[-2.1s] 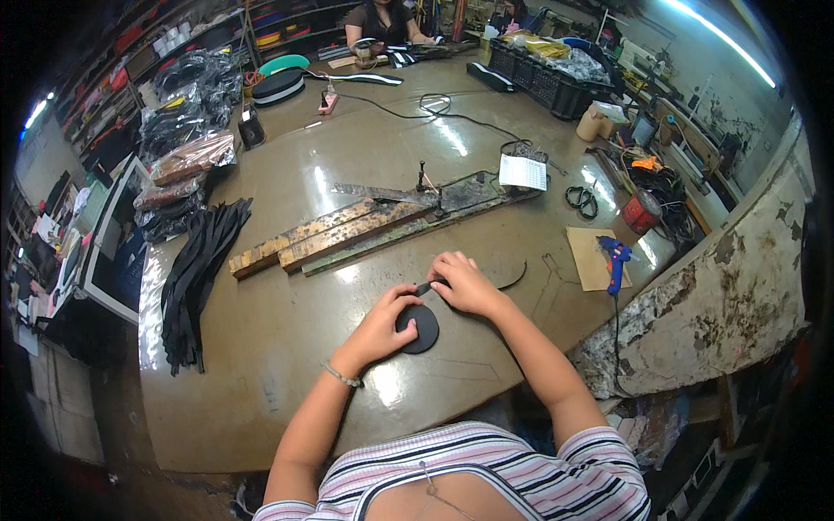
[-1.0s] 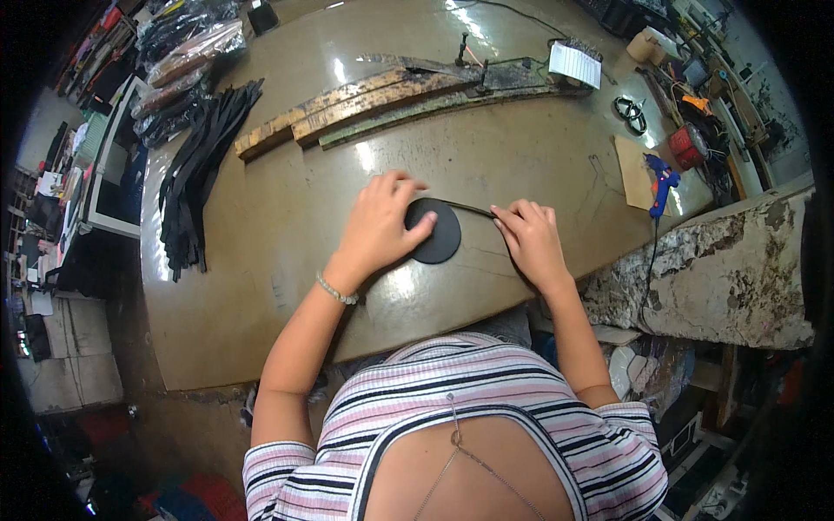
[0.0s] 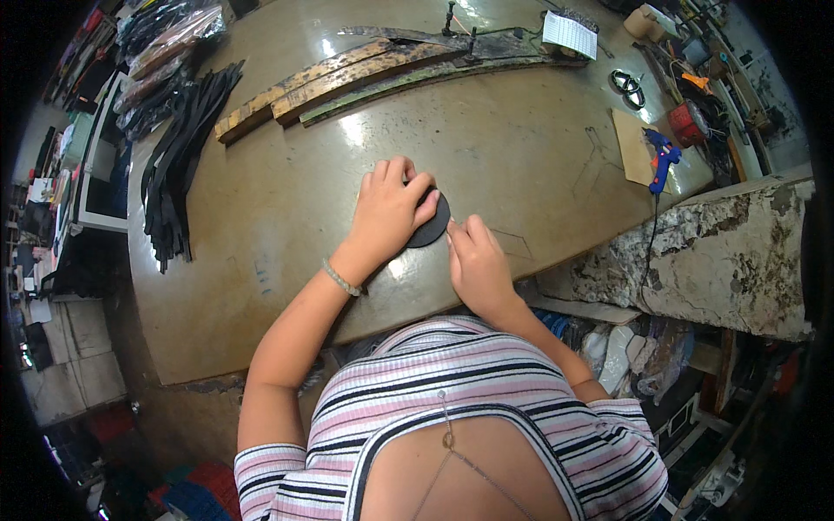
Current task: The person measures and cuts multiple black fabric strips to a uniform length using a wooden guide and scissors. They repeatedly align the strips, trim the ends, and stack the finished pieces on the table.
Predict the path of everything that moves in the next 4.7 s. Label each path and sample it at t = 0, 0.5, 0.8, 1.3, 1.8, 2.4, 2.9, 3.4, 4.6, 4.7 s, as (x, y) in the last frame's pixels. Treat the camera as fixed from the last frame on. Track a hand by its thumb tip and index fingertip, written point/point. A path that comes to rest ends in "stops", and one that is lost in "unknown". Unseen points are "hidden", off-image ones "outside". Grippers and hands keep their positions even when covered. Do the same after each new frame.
black strap roll: (425, 218) (402, 191) (411, 193) (403, 194) stops
left hand: (431, 194)/(425, 181) (396, 193)/(389, 184) (418, 200)/(406, 189) (406, 201)/(395, 193) (408, 208)/(397, 199) (408, 204)/(398, 196) (408, 204)/(399, 193) (407, 205)/(398, 194) (396, 200)/(388, 189) (393, 199)/(391, 187)
right hand: (451, 246)/(451, 223) (432, 203)/(420, 184) (438, 193)/(435, 172) (530, 80)/(529, 81) (569, 16)/(568, 14) (438, 180)/(431, 174) (436, 188)/(430, 177) (432, 190)/(426, 179) (474, 157)/(469, 137) (590, 57)/(586, 58)

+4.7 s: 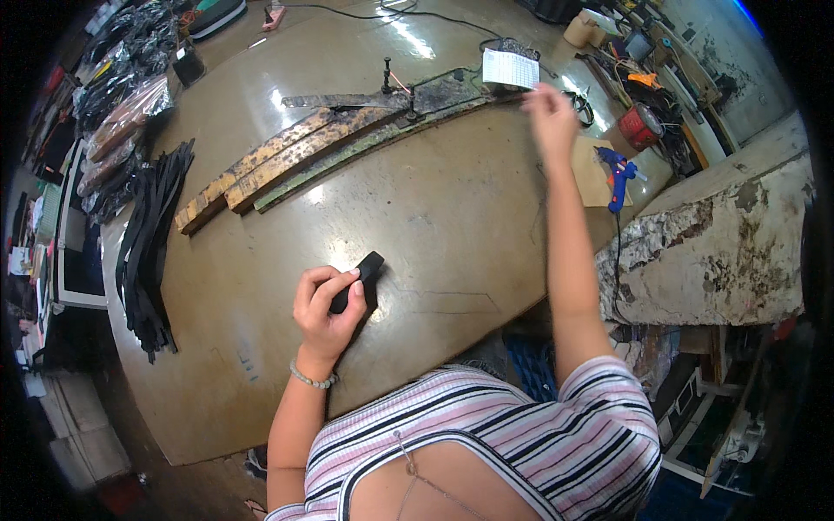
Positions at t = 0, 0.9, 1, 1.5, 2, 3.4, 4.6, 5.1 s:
black strap roll: (358, 280) (358, 283) (361, 277) (357, 259) (357, 261) (268, 262) (251, 277) (233, 100)
black-handled scissors: (581, 107) (572, 111) (579, 101) (419, 243) (403, 248) (382, 260) (225, 90) (225, 90)
left hand: (356, 283)/(352, 274) (370, 290)/(350, 271) (370, 289)/(356, 262) (364, 283)/(357, 242) (363, 281)/(353, 247) (208, 261)/(222, 241) (200, 266)/(225, 231) (219, 92)/(194, 87)
right hand: (533, 91)/(529, 91) (567, 102)/(569, 117) (581, 95)/(571, 100) (431, 268)/(436, 253) (411, 267)/(410, 248) (394, 283)/(406, 263) (350, 203)/(347, 193) (463, 215)/(468, 197)

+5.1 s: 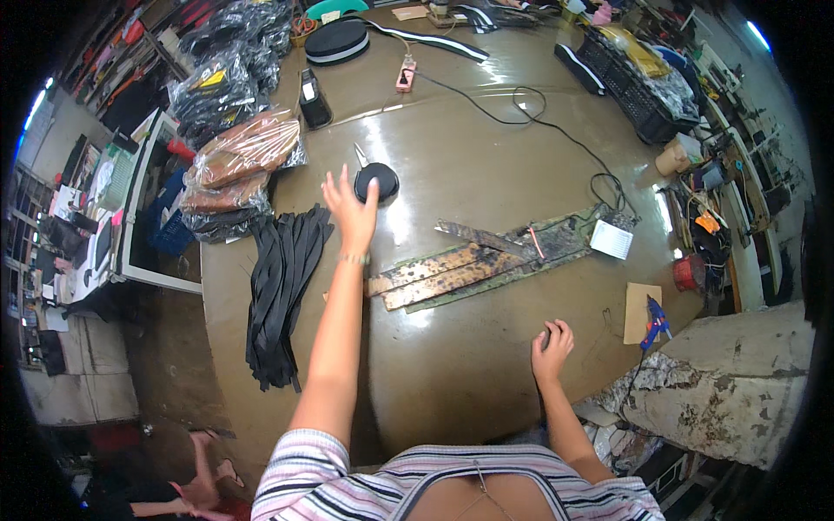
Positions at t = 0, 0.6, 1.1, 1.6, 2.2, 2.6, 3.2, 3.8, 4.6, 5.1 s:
purple cord coil: hidden hidden hidden hidden (705, 178) (699, 176) (685, 174) (647, 195) stops
round clear plastic container: hidden hidden hidden hidden hidden hidden (700, 176) (700, 176) (666, 204) (648, 225)
bunch of black strap pieces: hidden hidden hidden hidden hidden hidden (700, 177) (700, 177) (666, 205) (647, 222)
right hand: (544, 337)/(551, 325) (513, 346)/(518, 323) (513, 350)/(517, 326) (535, 342)/(532, 334) (632, 218)/(631, 217) (687, 178)/(690, 188) (688, 189)/(685, 191) (659, 159)/(667, 160) (662, 228)/(660, 222) (641, 229)/(645, 223)

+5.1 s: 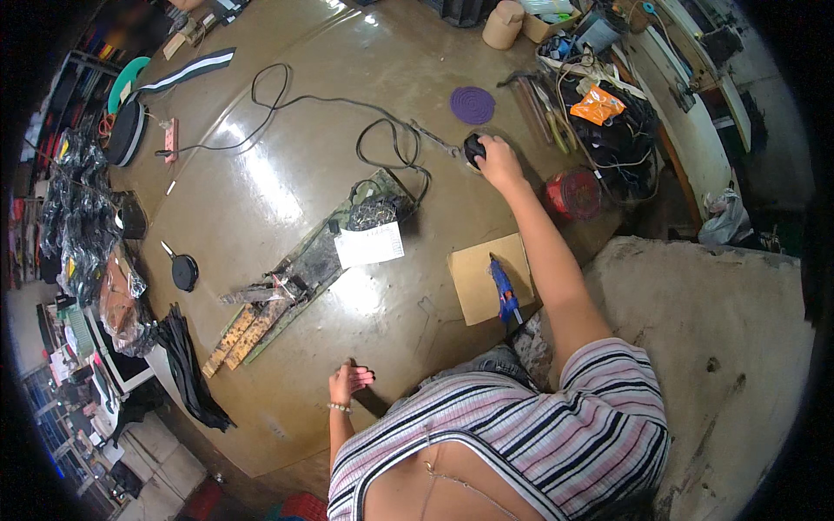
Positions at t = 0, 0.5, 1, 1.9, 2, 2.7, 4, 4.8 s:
bunch of black strap pieces: (476, 148) (529, 161) (544, 101) (548, 18) (548, 21) hidden hidden hidden
left hand: (346, 362)/(363, 371) (343, 356)/(363, 373) (339, 360)/(361, 377) (340, 368)/(356, 388) (340, 367)/(357, 387) stops
right hand: (476, 156)/(482, 144) (537, 158)/(543, 145) (538, 115)/(543, 109) (548, 35)/(549, 28) (549, 37)/(549, 29) (494, 155)/(499, 143) (561, 71)/(561, 63) (572, 77)/(581, 80)

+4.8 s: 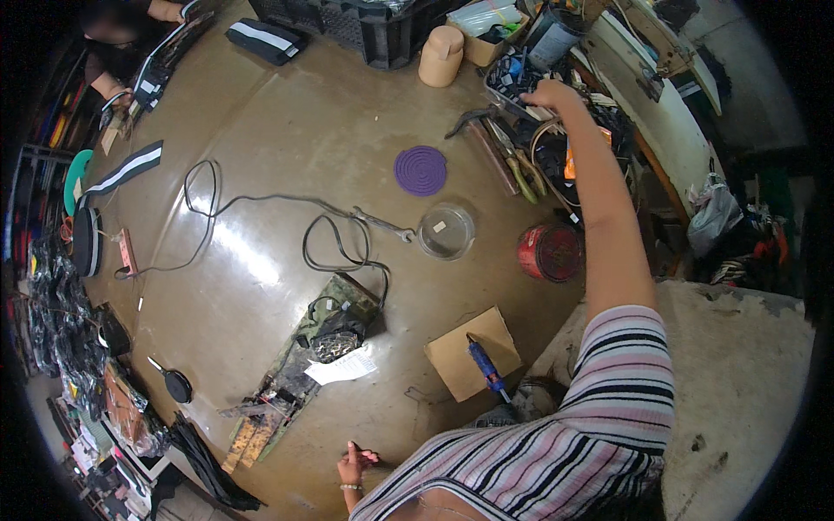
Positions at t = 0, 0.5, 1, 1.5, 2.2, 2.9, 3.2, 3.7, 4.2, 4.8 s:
rectangular clear tub of labels: (513, 81) (516, 75) (514, 74) (409, 125) (358, 146) stops
bunch of black and white labels: hidden hidden hidden (337, 117) (337, 117) (337, 117) (337, 117) (367, 105) (364, 151) (409, 116)
left hand: (348, 443)/(368, 454) (348, 443)/(367, 454) (349, 441)/(368, 452) (350, 440)/(369, 451) (352, 446)/(371, 457) (355, 444)/(374, 455) (355, 443)/(375, 454) (355, 441)/(375, 452) (355, 441)/(375, 450) (388, 502)/(400, 497)
right hand: (529, 96)/(540, 97) (518, 102)/(516, 95) (514, 105)/(508, 94) (430, 177)/(420, 168) (477, 75)/(489, 73) (361, 131)/(360, 119) (356, 141)/(349, 122) (358, 104)/(360, 104) (358, 163)/(365, 146) (386, 111)/(386, 114)

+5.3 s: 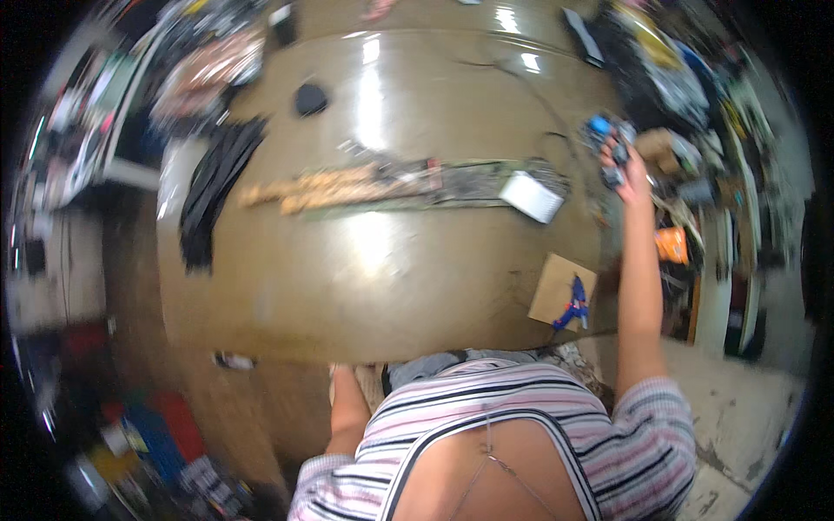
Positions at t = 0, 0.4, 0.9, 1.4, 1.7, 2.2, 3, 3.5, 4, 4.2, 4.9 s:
purple cord coil: (610, 174) (610, 174) (610, 174) (610, 174) (610, 174) (610, 174) (610, 174) (610, 174) (604, 175) (603, 173) (604, 206)
bunch of black and white labels: (616, 156) (439, 226) (397, 293) (347, 326) (271, 343) hidden hidden hidden hidden hidden hidden
wooden drawer: hidden hidden (299, 340) (277, 354) (277, 351) hidden hidden hidden hidden hidden hidden
left hand: (326, 336)/(336, 330) (327, 331)/(337, 318) (284, 328)/(299, 309) (310, 375)/(318, 365) (309, 377)/(318, 365) unknown
right hand: (621, 136)/(610, 134) (379, 248)/(387, 251) (333, 328)/(341, 332) (287, 376)/(298, 362) (289, 351)/(290, 332) (442, 312)/(445, 319) outside (701, 361)/(734, 333) (603, 183)/(615, 183) (593, 173)/(614, 171) (594, 210)/(619, 199)

